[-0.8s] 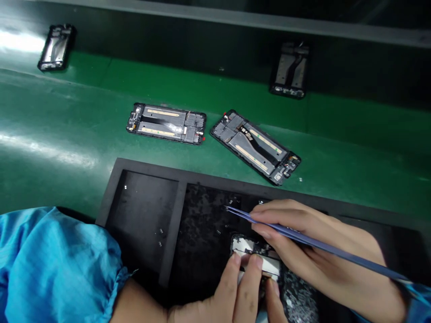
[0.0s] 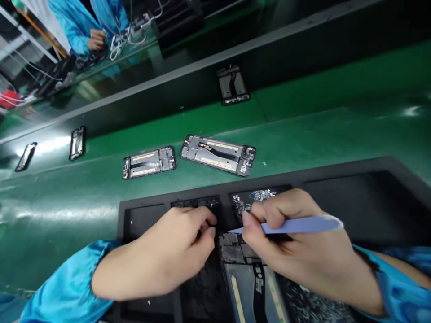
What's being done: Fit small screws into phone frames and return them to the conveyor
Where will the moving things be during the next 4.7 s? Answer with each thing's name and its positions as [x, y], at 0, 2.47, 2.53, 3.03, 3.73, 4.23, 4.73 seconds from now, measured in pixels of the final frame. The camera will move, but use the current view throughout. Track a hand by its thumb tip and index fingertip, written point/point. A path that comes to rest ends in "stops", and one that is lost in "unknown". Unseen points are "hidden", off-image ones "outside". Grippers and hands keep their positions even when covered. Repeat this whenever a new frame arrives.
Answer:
blue tweezers: [290, 227] hidden hidden [338, 138] [313, 159] [274, 205] [286, 198]
phone frame with flex cable: [251, 283] [206, 163] [193, 125] [191, 93] stops
phone frame with flex cable: [77, 143] [77, 143] [77, 143] [83, 139] [206, 249] [233, 275] [234, 276]
left hand: [209, 229]/[218, 236] [217, 188]/[193, 141] [208, 141]/[187, 107] [129, 98]/[119, 99] [216, 291]/[162, 265] [247, 287]/[232, 235] [260, 253]/[238, 230]

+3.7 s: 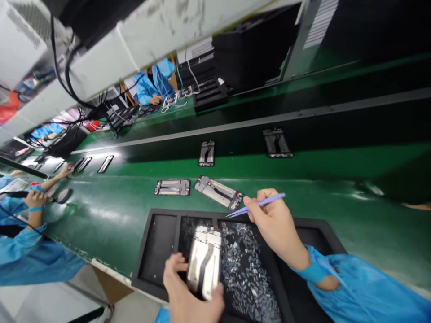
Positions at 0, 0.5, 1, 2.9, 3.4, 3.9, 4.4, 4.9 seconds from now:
blue tweezers: [256, 205] [237, 223] [243, 221] [240, 232] [242, 241] [231, 224] [224, 217] [224, 218]
phone frame with flex cable: [205, 261] [218, 279] [219, 279] hidden [239, 279] [238, 277] [239, 272] [242, 275]
left hand: [203, 277]/[174, 247] [218, 267]/[216, 237] [230, 253]/[221, 238] unknown
right hand: [243, 197]/[257, 202] [227, 221]/[236, 223] [236, 219]/[242, 222] [228, 232]/[221, 231] [231, 244]/[222, 235] [220, 226]/[214, 220] [214, 221]/[211, 220] [212, 221]/[210, 221]

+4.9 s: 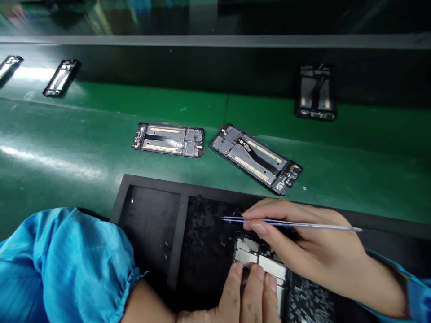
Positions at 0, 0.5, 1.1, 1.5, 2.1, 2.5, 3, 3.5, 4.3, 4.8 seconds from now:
blue tweezers: [293, 224] [342, 240] [369, 259] [371, 263] [356, 240] [345, 232] [413, 188] hidden outside outside
phone frame with flex cable: [260, 283] [253, 285] [246, 283] [243, 280] [240, 278] [237, 279] [223, 279] [238, 81] [251, 68] [251, 68]
phone frame with flex cable: [61, 78] [61, 78] [61, 78] [61, 78] [61, 78] [61, 78] [61, 78] [61, 78] outside [142, 168]
left hand: [261, 299]/[263, 287] [260, 298]/[260, 287] [243, 291]/[250, 288] [245, 288]/[254, 285] [249, 287]/[254, 279] [249, 287]/[263, 285] [225, 312]/[255, 295] [274, 88]/[273, 38] [64, 27]/[45, 24] unknown
right hand: [250, 220]/[246, 220] [278, 231]/[272, 234] [294, 246]/[274, 243] [307, 250]/[276, 248] [308, 232]/[293, 248] [300, 226]/[284, 237] [412, 175]/[327, 182] unknown

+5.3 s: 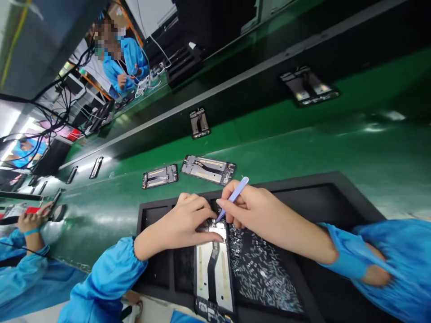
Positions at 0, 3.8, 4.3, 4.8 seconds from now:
blue tweezers: [232, 198] hidden [228, 227] [208, 211]
phone frame with flex cable: [213, 269] [238, 256] [239, 255] [241, 260]
left hand: [223, 243]/[216, 221] [230, 272]/[235, 253] [236, 274]/[240, 256] [239, 277]/[238, 261]

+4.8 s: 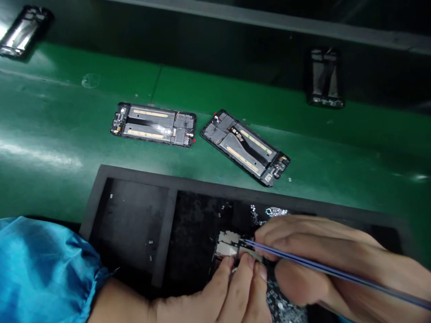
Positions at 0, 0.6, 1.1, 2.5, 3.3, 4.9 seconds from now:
blue tweezers: [330, 272] [321, 258] [394, 243] hidden hidden hidden
phone frame with flex cable: [236, 274] [238, 275] [239, 282] hidden hidden [209, 282]
black foam compartment tray: [236, 256] [236, 256] [236, 256] outside [174, 267] [214, 245]
left hand: [253, 318]/[258, 297] [256, 316]/[260, 288] outside/[272, 305] outside outside outside
right hand: [293, 276]/[275, 258] [243, 244]/[241, 240] [285, 203]/[277, 198] unknown

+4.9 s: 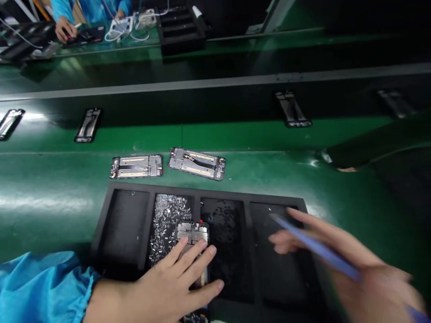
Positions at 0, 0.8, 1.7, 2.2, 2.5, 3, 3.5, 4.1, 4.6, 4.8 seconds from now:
blue tweezers: [330, 257] [266, 229] [266, 215] [262, 220] [265, 224] [274, 218] [269, 217] [271, 209] [230, 216] [229, 215]
phone frame with flex cable: [193, 267] [199, 250] [199, 252] [198, 252] [200, 254] [199, 253] [199, 254] [199, 252] [197, 257] [197, 256]
left hand: outside/[227, 286] [205, 273]/[231, 261] [207, 271]/[207, 243] [206, 269]/[205, 243] [206, 268]/[207, 244] [204, 267]/[205, 245] [204, 270]/[207, 245] [196, 252]/[203, 239] [187, 217]/[192, 219] [188, 216]/[191, 217]
right hand: [328, 251]/[274, 214] [233, 214]/[229, 215] [231, 204]/[235, 213] [232, 211]/[233, 215] [232, 214]/[232, 217] [242, 206]/[241, 210] [239, 206]/[239, 214] [241, 204]/[241, 197] [204, 204]/[213, 216] [203, 202]/[213, 215]

